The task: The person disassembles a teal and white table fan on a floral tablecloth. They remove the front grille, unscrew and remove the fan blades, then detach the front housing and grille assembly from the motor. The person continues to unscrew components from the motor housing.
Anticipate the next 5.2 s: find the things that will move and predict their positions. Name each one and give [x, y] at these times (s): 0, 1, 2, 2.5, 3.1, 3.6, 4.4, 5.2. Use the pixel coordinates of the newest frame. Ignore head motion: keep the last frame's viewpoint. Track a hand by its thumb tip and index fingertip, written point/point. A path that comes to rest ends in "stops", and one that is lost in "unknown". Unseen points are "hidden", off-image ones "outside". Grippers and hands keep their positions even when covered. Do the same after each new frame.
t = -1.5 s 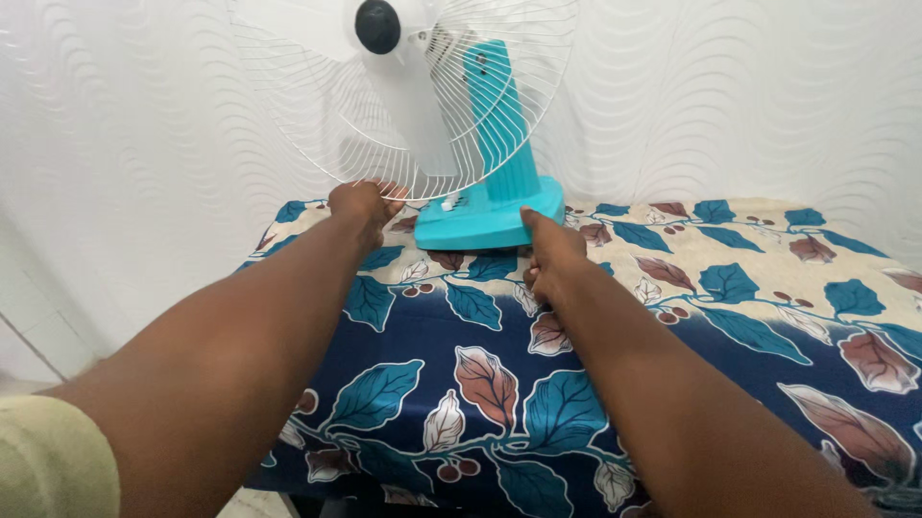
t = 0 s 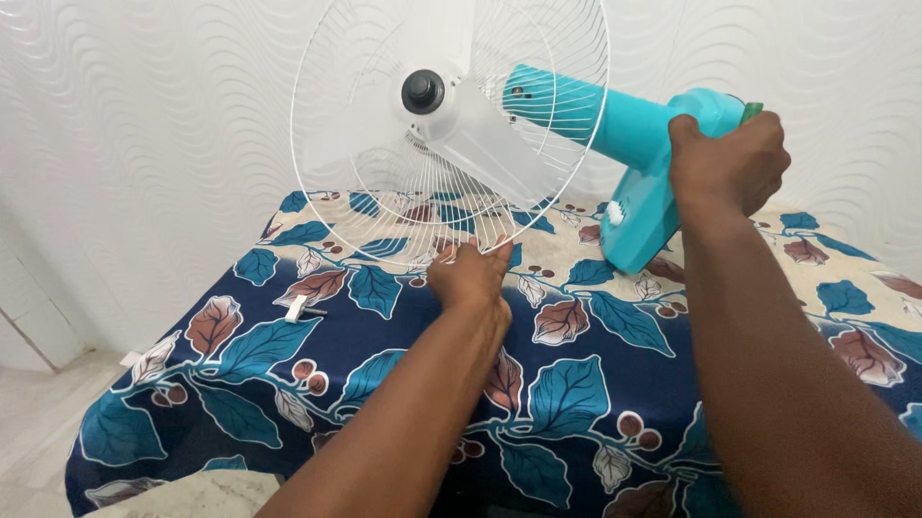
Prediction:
teal and white table fan: [511, 108] [490, 132] [501, 124] [504, 131] [516, 134] [512, 133] [554, 177] [535, 169]
translucent three-blade fan propeller: [435, 108] [416, 138] [422, 139] [430, 138] [444, 136] [444, 137] [478, 153] [463, 152]
black round blade cap: [422, 91] [406, 124] [416, 123] [423, 124] [437, 122] [436, 123] [480, 139] [465, 138]
green-handled screwdriver: [751, 112] [682, 116] [697, 160] [691, 163] [720, 102] [673, 210] [732, 155] [740, 170]
left hand: [474, 242]/[462, 242] [467, 243]/[475, 244] [492, 229]/[513, 261] [497, 239]/[521, 261] [504, 251]/[526, 263] [511, 243]/[539, 271] [370, 191]/[312, 182] [315, 197]/[315, 200]
right hand: [679, 125]/[734, 133] [629, 142]/[687, 124] [642, 158]/[673, 158] [641, 167]/[678, 172] [668, 109]/[708, 133] [622, 225]/[697, 159] [692, 140]/[712, 181] [686, 171]/[743, 159]

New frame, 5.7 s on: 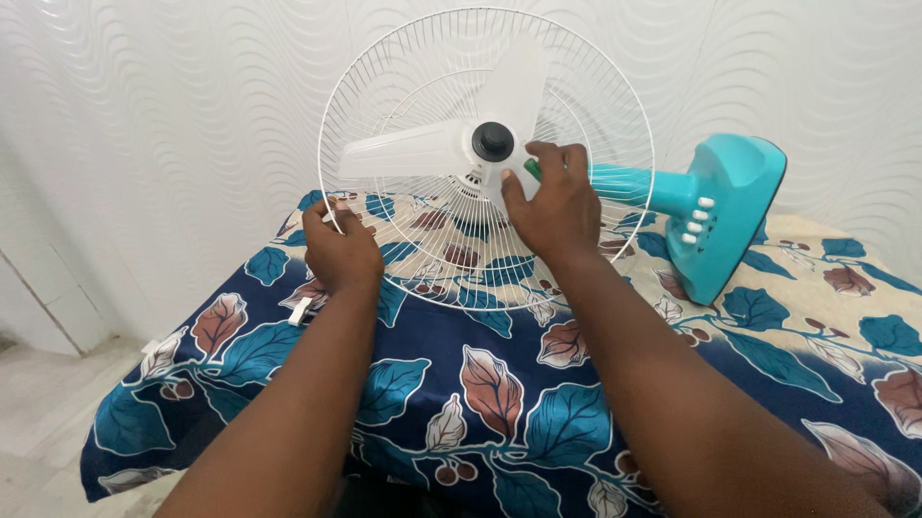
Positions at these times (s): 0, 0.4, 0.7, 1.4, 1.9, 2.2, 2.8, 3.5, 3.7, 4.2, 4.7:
translucent three-blade fan propeller: [487, 155] [485, 157] [490, 158] [503, 156] [506, 164] [507, 166] [504, 170] [513, 162] [512, 165] [505, 165] [490, 160]
green-handled screwdriver: [533, 168] [526, 175] [530, 176] [523, 191] [523, 193] [523, 194] [524, 195] [520, 199] [523, 197] [526, 199] [526, 171]
left hand: [342, 205]/[336, 207] [341, 203]/[301, 184] [454, 157]/[442, 129] [509, 146]/[487, 129] [513, 128]/[479, 135] [507, 127]/[486, 147] [515, 136]/[477, 134] [516, 131]/[481, 152] [519, 129]/[481, 154] [518, 140]/[476, 147] [466, 134]/[442, 105]

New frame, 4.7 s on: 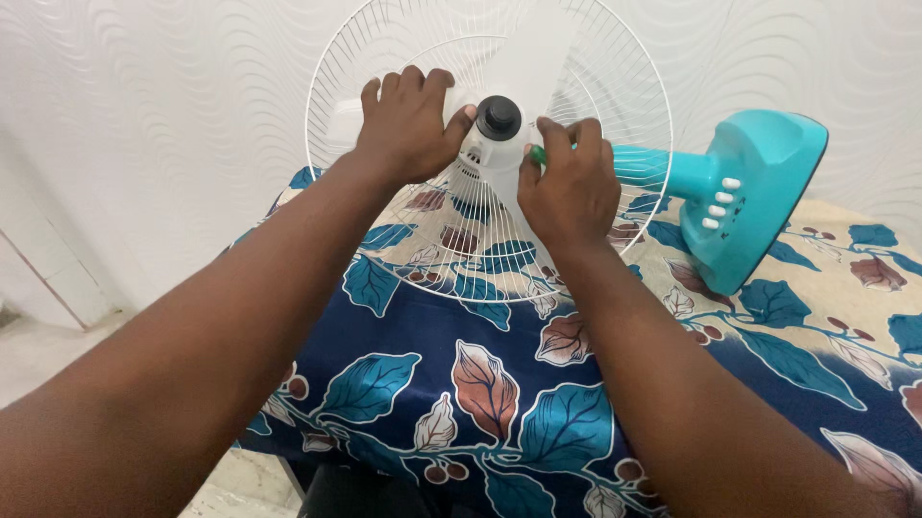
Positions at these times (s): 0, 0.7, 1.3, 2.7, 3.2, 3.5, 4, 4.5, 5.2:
translucent three-blade fan propeller: [497, 141] [471, 137] [470, 137] [472, 137] [463, 116] [470, 127] [467, 119] stops
green-handled screwdriver: [537, 154] [499, 101] [501, 103] [499, 102] [497, 101] [500, 102] [498, 102] [499, 103] [526, 130]
left hand: [471, 111]/[444, 77] [449, 117]/[436, 120] [531, 213]/[515, 212] [434, 136]/[411, 133] [465, 142]/[449, 151] [442, 128]/[418, 91] [444, 140]/[425, 125] [473, 179]/[459, 153] [460, 186]/[451, 129]
right hand: [525, 152]/[539, 124] [484, 89]/[519, 118] [482, 89]/[518, 127] [479, 89]/[515, 124] [478, 91]/[514, 125] [479, 91]/[514, 126] [479, 93]/[516, 128] [479, 92]/[517, 124] [483, 130]/[526, 122]

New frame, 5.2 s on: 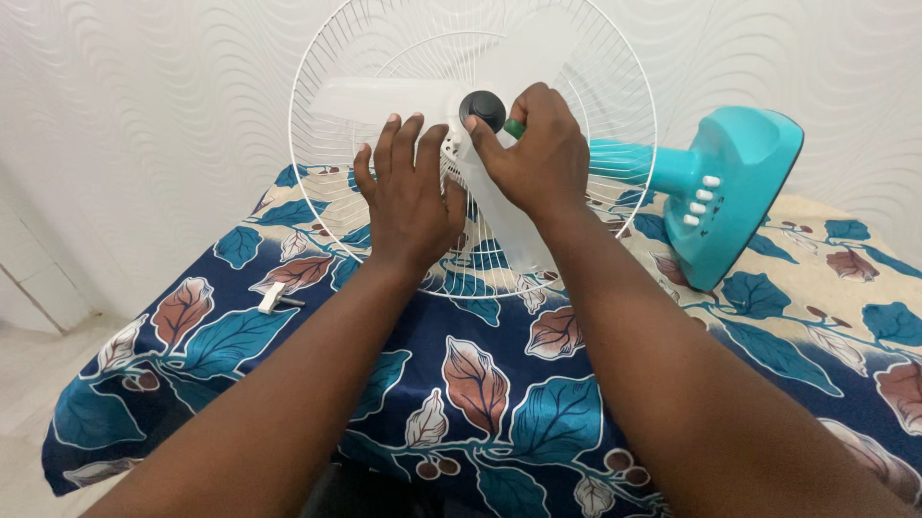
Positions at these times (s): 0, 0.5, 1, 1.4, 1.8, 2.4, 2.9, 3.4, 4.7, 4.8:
translucent three-blade fan propeller: [461, 115] [456, 114] [455, 114] [456, 114] [454, 114] [453, 114] [454, 113] [455, 114] [486, 117] [486, 117]
black round blade cap: [481, 111] [479, 111] [478, 112] [479, 112] [478, 111] [475, 110] [477, 109] [478, 110] [496, 150] [502, 153]
green-handled screwdriver: [514, 128] [511, 133] [509, 136] [509, 135] [505, 132] [506, 115] [500, 120] [509, 111] [538, 170] [545, 172]
left hand: [450, 185]/[439, 128] [450, 188]/[438, 132] [451, 190]/[437, 134] [451, 191]/[437, 134] [451, 193]/[439, 137] [450, 192]/[438, 137] [453, 191]/[441, 136] [454, 192]/[442, 139] [495, 178]/[491, 144] [508, 177]/[497, 145]
right hand: [471, 129]/[513, 120] [473, 142]/[509, 100] [471, 142]/[505, 111] [471, 140]/[503, 93] [466, 135]/[509, 94] [467, 122]/[504, 100] [471, 119]/[492, 93] [467, 118]/[504, 98] [511, 148]/[515, 148] [523, 145]/[520, 151]

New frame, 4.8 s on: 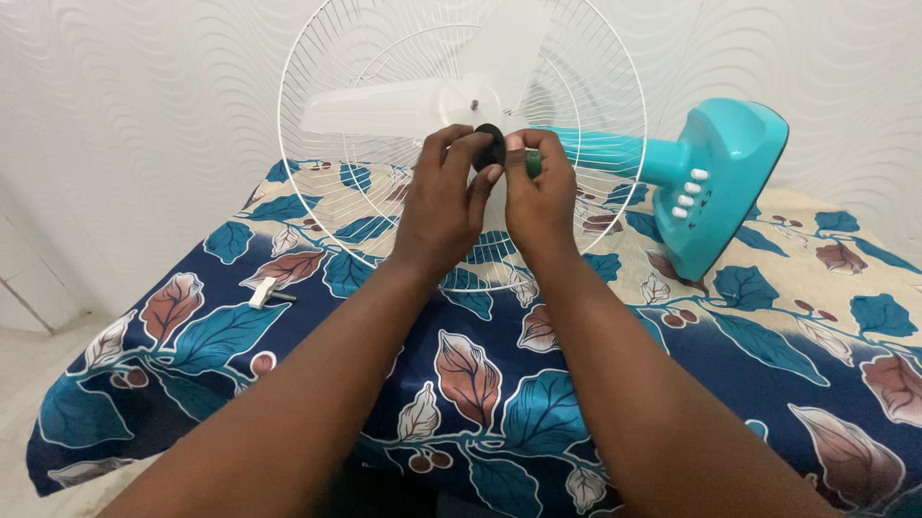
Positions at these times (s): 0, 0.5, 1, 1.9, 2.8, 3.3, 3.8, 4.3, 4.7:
black round blade cap: [490, 145] [509, 164] [510, 168] [590, 175] [810, 256] [878, 287] [880, 300] [883, 313] [883, 313]
green-handled screwdriver: [533, 164] [547, 179] [549, 179] [649, 193] [897, 271] outside outside [870, 249] [638, 190]
left hand: [495, 170]/[484, 137] [514, 192]/[505, 150] [521, 196]/[507, 153] [606, 200]/[586, 151] [739, 258]/[723, 246] [755, 303]/[747, 289] [749, 303]/[742, 297] [701, 319]/[694, 288] [589, 314]/[576, 302]
right hand: [511, 137]/[508, 143] [521, 160]/[522, 153] [526, 163]/[525, 160] [625, 178]/[623, 166] [867, 260]/[855, 271] [898, 291]/outside [904, 293]/outside [843, 229]/[856, 235] [604, 186]/[618, 184]

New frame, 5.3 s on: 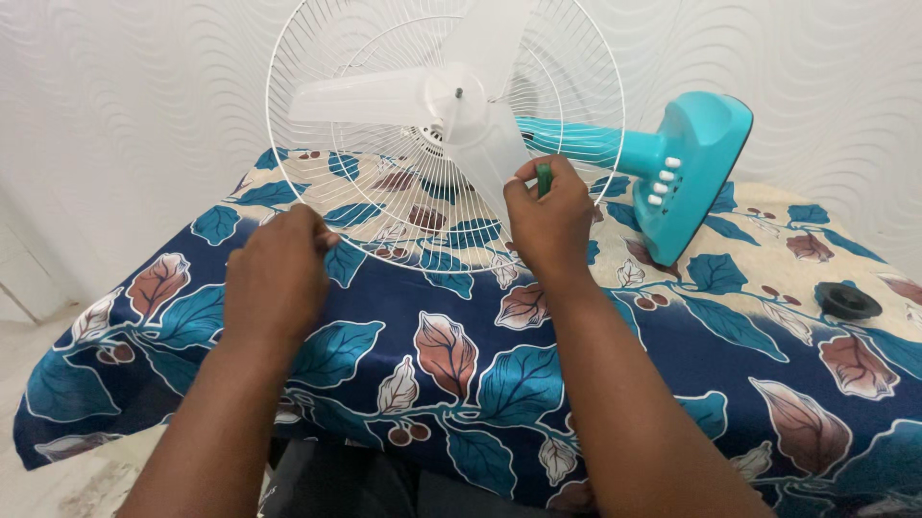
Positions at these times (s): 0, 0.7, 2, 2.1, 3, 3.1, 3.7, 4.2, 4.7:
green-handled screwdriver: [545, 178] [523, 158] [518, 151] [516, 151] [503, 162] stops
left hand: [333, 238]/[319, 242] [272, 250]/[270, 248] [430, 104]/[438, 114] [428, 106]/[436, 113] [426, 90]/[435, 122] [439, 86]/[438, 117] [467, 84]/[467, 106] [467, 85]/[472, 97] [468, 89]/[473, 98]
right hand: [515, 183]/[522, 180] [499, 150]/[506, 166] [504, 152]/[520, 144] [503, 152]/[521, 142] [489, 155]/[510, 152] [487, 157]/[509, 155] stops

